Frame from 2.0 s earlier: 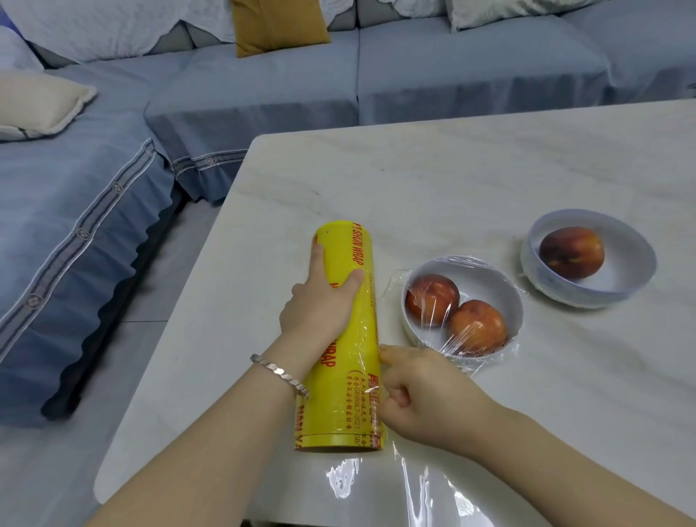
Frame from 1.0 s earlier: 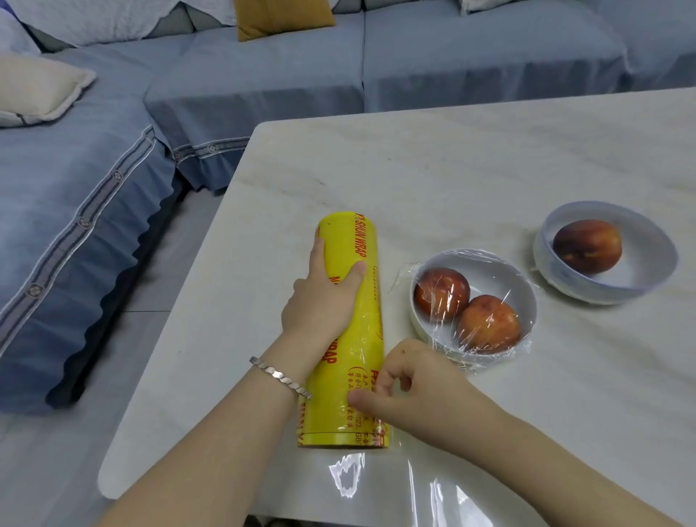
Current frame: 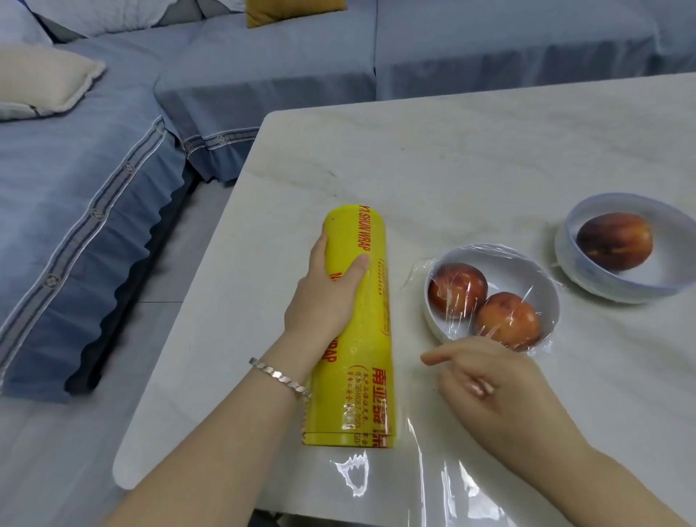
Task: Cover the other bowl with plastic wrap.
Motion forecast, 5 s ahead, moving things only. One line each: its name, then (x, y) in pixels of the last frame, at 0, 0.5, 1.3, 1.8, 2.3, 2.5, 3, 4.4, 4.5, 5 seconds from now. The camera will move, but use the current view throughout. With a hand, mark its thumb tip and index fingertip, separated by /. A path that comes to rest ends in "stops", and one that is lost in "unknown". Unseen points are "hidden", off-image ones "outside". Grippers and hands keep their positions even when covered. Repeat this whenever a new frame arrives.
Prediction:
yellow plastic wrap roll: (353, 324) (350, 324) (337, 317) (262, 230) (317, 270) (325, 276) (298, 264) (294, 140) stops
bowl with two peaches: (492, 301) (492, 301) (492, 301) (492, 301) (492, 301) (492, 301) (492, 301) (466, 346) (470, 344) (472, 345)
clear plastic wrap sheet: (488, 298) (488, 298) (488, 298) (488, 298) (488, 298) (488, 298) (488, 298) (479, 335) (480, 331) (483, 322)
left hand: (368, 248)/(329, 227) (362, 247)/(326, 228) (342, 253)/(323, 255) (248, 139)/(230, 155) (285, 172)/(281, 165) (282, 187)/(288, 170) (340, 220)/(265, 166) (413, 293)/(411, 296) (412, 284)/(411, 289) (413, 257)/(414, 266)
right hand: (444, 376)/(486, 397) (517, 281)/(538, 373) (492, 235)/(474, 196) (258, 258)/(322, 182) (260, 256)/(333, 142) (306, 217)/(351, 142) (412, 149)/(389, 176) (515, 356)/(529, 302) (497, 297)/(503, 250) (472, 257)/(472, 273)

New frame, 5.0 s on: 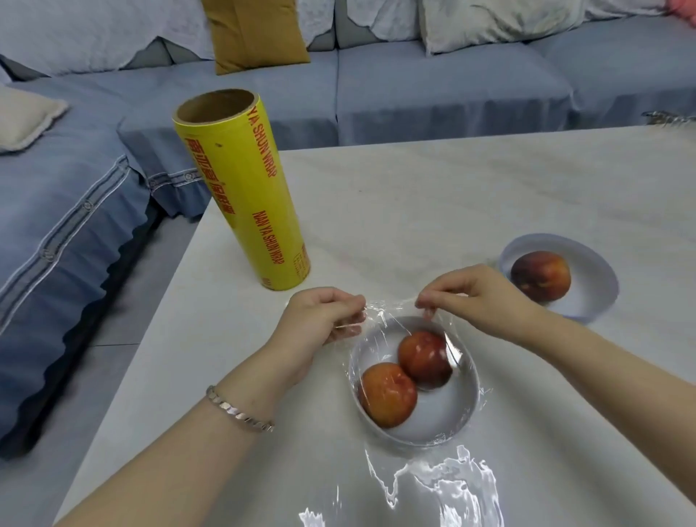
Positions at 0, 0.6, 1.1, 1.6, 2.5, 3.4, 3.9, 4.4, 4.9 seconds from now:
clear plastic wrap sheet: (411, 364) (412, 364) (412, 368) (415, 367) (410, 378) (420, 382) (422, 378) (416, 378) (425, 369)
left hand: (364, 297)/(364, 307) (351, 276)/(354, 289) (373, 294)/(366, 311) (356, 282)/(362, 297) (346, 311)/(349, 314) (465, 413)/(422, 301) (467, 422)/(417, 296) (470, 413)/(427, 301) (486, 375)/(405, 295)
right hand: (415, 297)/(417, 311) (413, 294)/(418, 302) (411, 310)/(429, 323) (414, 286)/(421, 303) (410, 297)/(425, 318) (448, 318)/(453, 328) (460, 295)/(465, 307) (447, 324)/(455, 351) (452, 324)/(454, 343)

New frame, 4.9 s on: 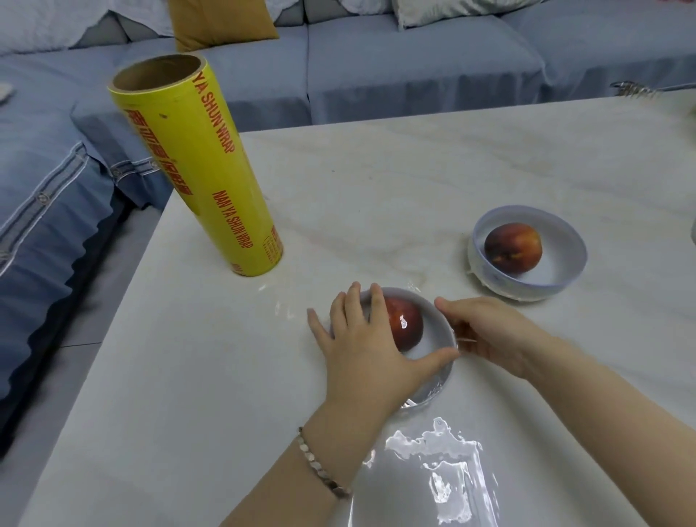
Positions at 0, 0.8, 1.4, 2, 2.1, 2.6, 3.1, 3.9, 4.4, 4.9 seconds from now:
bowl with two peaches: (391, 349) (397, 347) (375, 333) (370, 335) (369, 333) (369, 335) (372, 331) stops
clear plastic wrap sheet: (400, 347) (402, 345) (381, 330) (380, 332) (380, 331) (380, 333) (382, 330) stops
left hand: (459, 347)/(378, 273) (430, 405)/(403, 280) (434, 367)/(365, 265) (420, 387)/(386, 269) (423, 386)/(386, 267) (420, 380)/(385, 265) (417, 378)/(387, 266) (427, 356)/(369, 259) (416, 375)/(374, 262) (417, 368)/(373, 253)
right hand: (427, 300)/(429, 318) (463, 278)/(464, 287) (434, 300)/(421, 322) (432, 276)/(428, 296) (436, 268)/(437, 285) (408, 277)/(419, 294) (438, 240)/(451, 278) (417, 308)/(413, 321) (426, 278)/(429, 296) (430, 279)/(440, 298)

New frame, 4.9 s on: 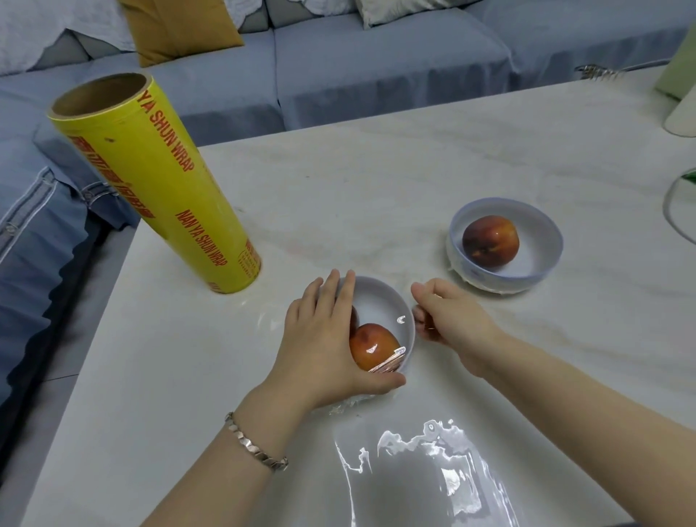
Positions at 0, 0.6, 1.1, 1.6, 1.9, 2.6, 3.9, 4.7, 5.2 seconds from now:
bowl with two peaches: (353, 337) (355, 336) (341, 331) (340, 332) (341, 332) (341, 330) (333, 334) (340, 336) (370, 375)
clear plastic wrap sheet: (362, 335) (363, 333) (345, 331) (347, 334) (349, 332) (357, 332) (344, 331) (344, 336) (373, 371)
left hand: (402, 373)/(348, 260) (405, 369)/(346, 261) (356, 305)/(306, 258) (381, 386)/(352, 255) (383, 381)/(347, 255) (383, 380)/(344, 256) (382, 388)/(351, 264) (345, 294)/(320, 268) (333, 296)/(344, 309)
right hand: (409, 281)/(420, 299) (425, 274)/(426, 295) (393, 289)/(385, 307) (402, 297)/(400, 311) (396, 291)/(398, 301) (395, 282)/(428, 307) (407, 283)/(407, 299) (384, 293)/(385, 334) (411, 330)/(408, 338)

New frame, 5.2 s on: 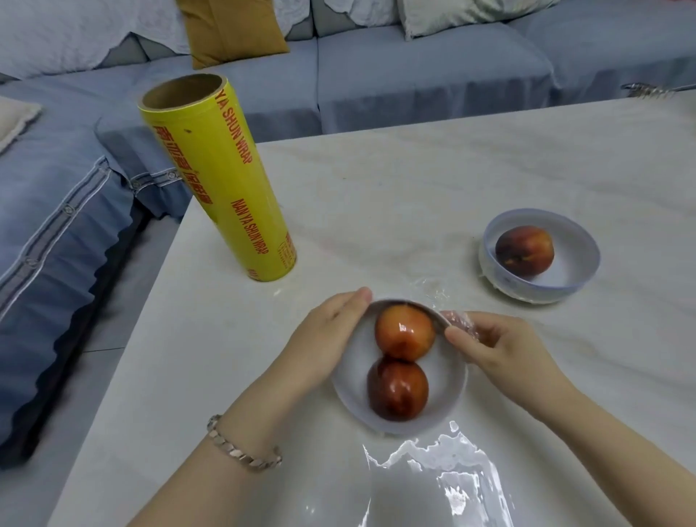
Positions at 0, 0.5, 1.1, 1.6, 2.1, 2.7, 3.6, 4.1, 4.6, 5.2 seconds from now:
bowl with two peaches: (399, 366) (403, 391) (401, 397) (404, 398) (400, 394) (400, 393) (387, 404) (392, 405) (390, 402) (389, 408)
clear plastic wrap sheet: (402, 363) (406, 387) (406, 394) (407, 391) (400, 396) (401, 392) (393, 394) (398, 398) (394, 395) (392, 410)
left hand: (370, 288)/(378, 303) (395, 326)/(394, 331) (387, 350)/(403, 316) (384, 345)/(411, 334) (376, 343)/(395, 329) (369, 308)/(382, 318) (364, 328)/(384, 331) (379, 333)/(400, 337) (376, 328)/(399, 333) (372, 341)/(394, 342)
right hand: (442, 328)/(437, 335) (421, 306)/(416, 332) (388, 304)/(393, 318) (475, 265)/(458, 280) (404, 369)/(381, 337) (438, 358)/(409, 346) (417, 298)/(424, 305) (422, 327)/(448, 337) (409, 298)/(408, 301) (387, 349)/(415, 353)

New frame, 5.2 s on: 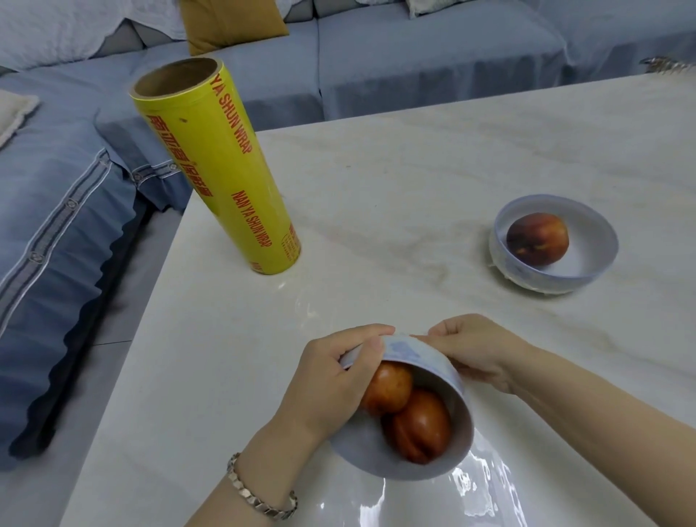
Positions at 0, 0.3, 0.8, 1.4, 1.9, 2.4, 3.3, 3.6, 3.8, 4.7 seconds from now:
bowl with two peaches: (400, 406) (400, 405) (397, 402) (393, 399) (412, 375) (401, 381) (407, 385) (406, 382) (403, 379) (390, 368)
clear plastic wrap sheet: (402, 406) (401, 406) (397, 403) (393, 400) (412, 375) (401, 381) (409, 383) (408, 380) (404, 377) (391, 365)
left hand: (381, 338)/(404, 338) (383, 334)/(407, 331) (372, 328)/(394, 327) (368, 315)/(389, 327) (359, 307)/(377, 311) (390, 297)/(399, 318) (393, 309)/(408, 313) (392, 304)/(408, 319) (386, 299)/(400, 296) (342, 287)/(355, 324)
right hand: (396, 344)/(425, 347) (410, 340)/(405, 340) (430, 347)/(405, 340) (397, 346)/(380, 335) (425, 307)/(407, 324) (440, 290)/(426, 303) (422, 310)/(444, 328) (396, 304)/(418, 313) (395, 283)/(416, 303) (446, 306)/(416, 318)

